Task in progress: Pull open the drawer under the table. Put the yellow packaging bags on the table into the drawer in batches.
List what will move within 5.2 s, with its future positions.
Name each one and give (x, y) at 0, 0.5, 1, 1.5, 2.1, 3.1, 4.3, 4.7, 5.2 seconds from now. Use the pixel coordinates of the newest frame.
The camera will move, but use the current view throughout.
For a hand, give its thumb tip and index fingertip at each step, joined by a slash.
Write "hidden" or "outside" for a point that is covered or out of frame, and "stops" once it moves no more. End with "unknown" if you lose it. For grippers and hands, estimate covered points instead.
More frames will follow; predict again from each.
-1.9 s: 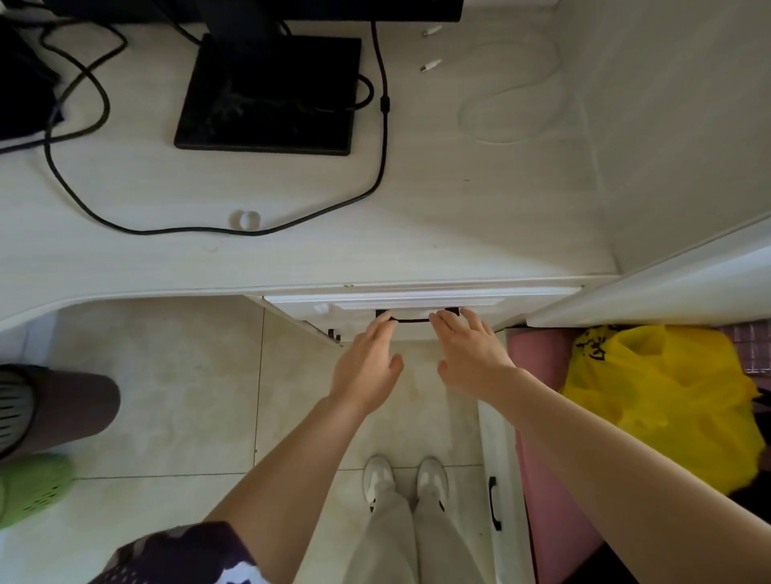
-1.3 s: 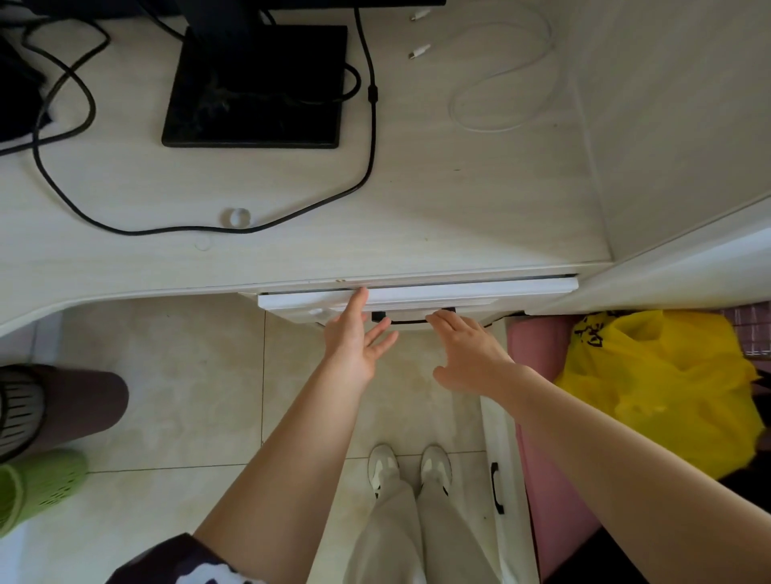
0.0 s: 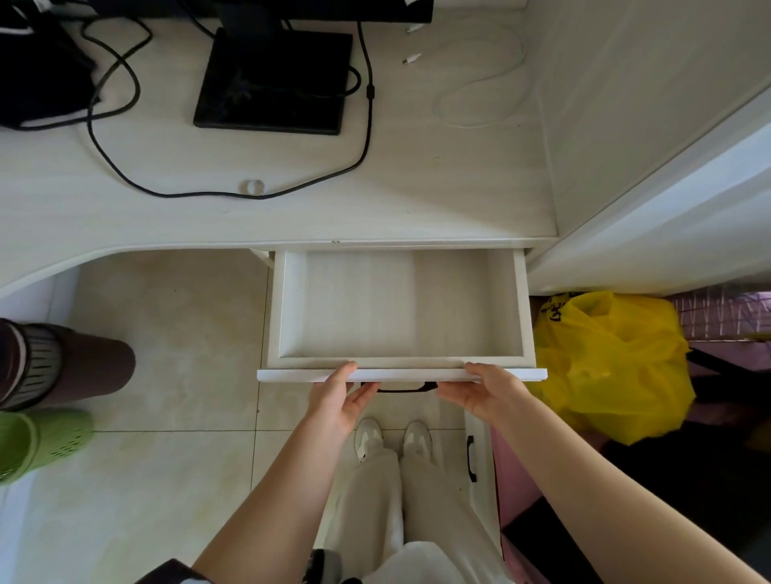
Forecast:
white drawer with black handle: (401, 315) (403, 331) (403, 337) (403, 310) (403, 310) hidden hidden hidden hidden
left hand: (363, 365)/(354, 364) (363, 405)/(355, 405) (356, 420)/(356, 421) (243, 440)/(245, 428) outside outside outside outside outside
right hand: (459, 370)/(456, 370) (462, 409)/(461, 411) (465, 421)/(458, 423) (343, 379)/(347, 353) (54, 390)/(62, 359) outside outside outside outside

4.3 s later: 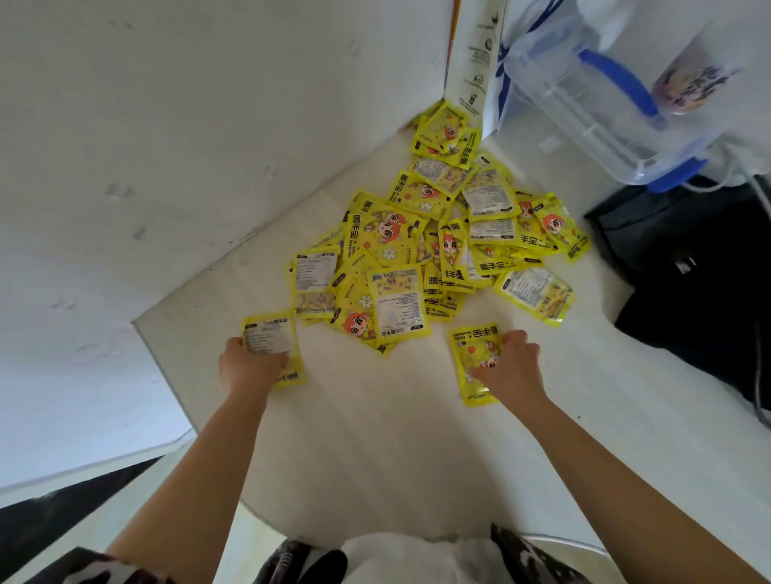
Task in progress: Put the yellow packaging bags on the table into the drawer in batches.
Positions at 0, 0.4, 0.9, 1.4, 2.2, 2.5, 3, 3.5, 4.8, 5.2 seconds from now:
bunch of yellow packets: (273, 348) (281, 313) (311, 279) (313, 299) (353, 348) (356, 344) (370, 331) (380, 330) (357, 303) (368, 301)
bunch of yellow packets: (477, 364) (458, 341) (392, 300) (376, 318) (539, 296) (547, 297) (534, 304) (532, 330) (569, 255) (560, 260)
left hand: (290, 359)/(259, 348) (285, 321)/(269, 311) (309, 287)/(300, 277) (313, 307)/(301, 302) (362, 352)/(333, 344) (365, 343)/(342, 352) (373, 334)/(349, 337) (385, 338)/(354, 335) (367, 307)/(339, 303) (378, 304)/(354, 300)
right hand: (463, 376)/(503, 348) (455, 349)/(470, 341) (388, 297)/(408, 293) (380, 310)/(393, 308) (532, 289)/(543, 289) (536, 285)/(553, 274) (523, 294)/(548, 277) (527, 320)/(548, 303) (563, 247)/(579, 241) (548, 252)/(556, 245)

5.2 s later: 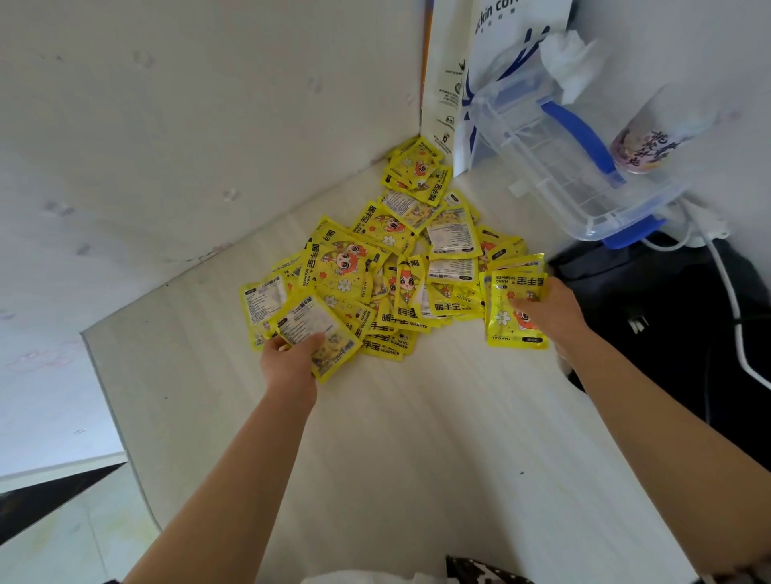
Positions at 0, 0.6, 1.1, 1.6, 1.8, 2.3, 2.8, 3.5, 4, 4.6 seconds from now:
bunch of yellow packets: (316, 332) (312, 355) (317, 391) (300, 462) (295, 515) outside outside outside outside outside
bunch of yellow packets: (517, 306) (512, 307) (484, 382) (430, 507) (416, 576) outside outside outside outside outside
left hand: (325, 337)/(302, 330) (320, 358)/(301, 351) (322, 397)/(310, 383) (299, 471)/(293, 448) (293, 529)/(290, 494) outside outside outside outside outside
right hand: (505, 297)/(515, 290) (499, 303)/(510, 289) (482, 381)/(485, 362) (432, 520)/(436, 489) outside/(424, 565) outside outside outside outside outside

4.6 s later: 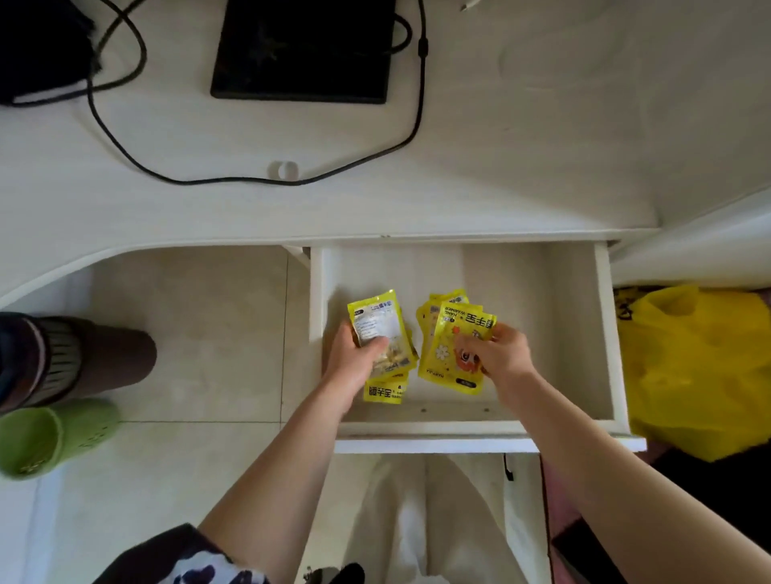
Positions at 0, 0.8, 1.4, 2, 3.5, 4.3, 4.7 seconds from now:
bunch of yellow packets: (382, 340) (388, 366) (381, 368) (381, 368) hidden hidden hidden
bunch of yellow packets: (457, 344) (440, 367) (439, 349) (439, 349) hidden hidden hidden
left hand: (382, 337)/(370, 327) (378, 373)/(368, 353) (294, 463)/(294, 440) outside outside outside outside
right hand: (454, 339)/(461, 332) (453, 366)/(463, 349) (399, 424)/(395, 393) (88, 548)/(99, 507) outside outside outside

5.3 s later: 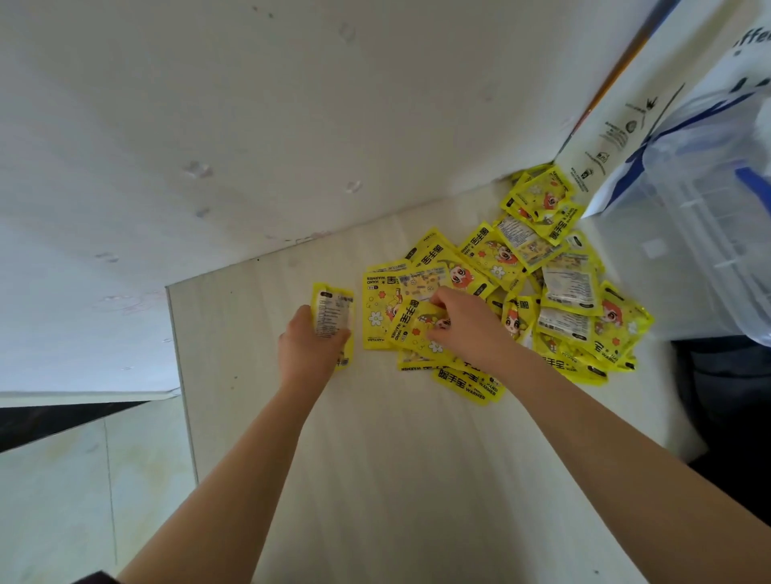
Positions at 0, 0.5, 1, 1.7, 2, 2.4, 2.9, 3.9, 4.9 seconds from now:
bunch of yellow packets: (331, 320) (377, 306) (376, 308) (366, 320) (378, 297) (387, 298) (382, 301) (370, 484) outside
bunch of yellow packets: (424, 313) (435, 297) (420, 313) (455, 311) (464, 275) (445, 280) (449, 286) (497, 524) outside
left hand: (344, 327)/(323, 327) (385, 304)/(374, 304) (386, 310)/(374, 307) (373, 325)/(349, 311) (386, 305)/(383, 293) (399, 292)/(388, 285) (390, 306)/(381, 295) (372, 483)/(375, 455) outside
right hand: (424, 332)/(430, 309) (429, 299)/(443, 298) (414, 317)/(435, 295) (452, 314)/(458, 309) (455, 273)/(462, 272) (435, 279)/(458, 270) (444, 281)/(465, 279) (488, 501)/(490, 483) outside

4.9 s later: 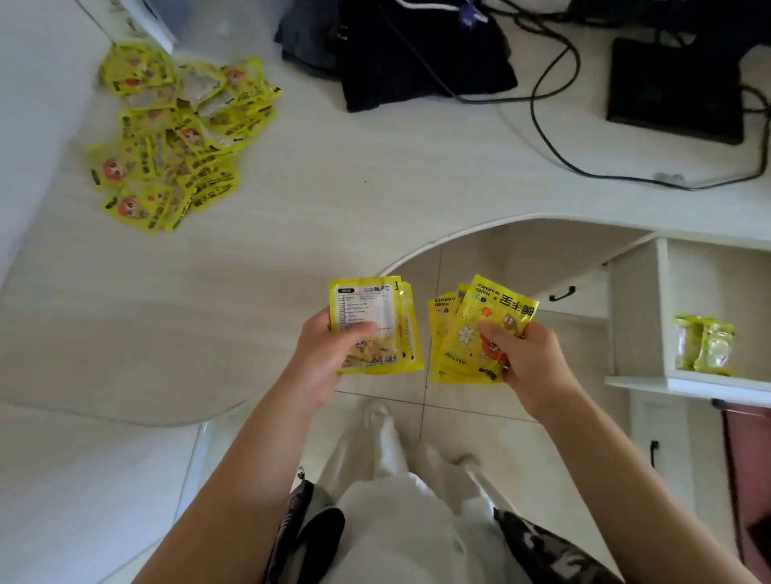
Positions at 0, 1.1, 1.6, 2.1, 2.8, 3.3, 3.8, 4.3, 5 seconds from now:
bunch of yellow packets: (371, 325) (747, 410) outside outside (756, 350) (752, 349) (746, 345) stops
bunch of yellow packets: (484, 331) outside outside outside outside outside outside stops
left hand: (376, 334)/(373, 312) (763, 422)/(756, 402) outside outside outside/(750, 342) (754, 355)/(736, 335) (755, 363)/(740, 352) (733, 425)/(719, 410) (526, 494)/(512, 477)
right hand: (479, 327)/(476, 322) outside outside outside outside outside outside outside/(770, 376) (584, 428)/(560, 417)

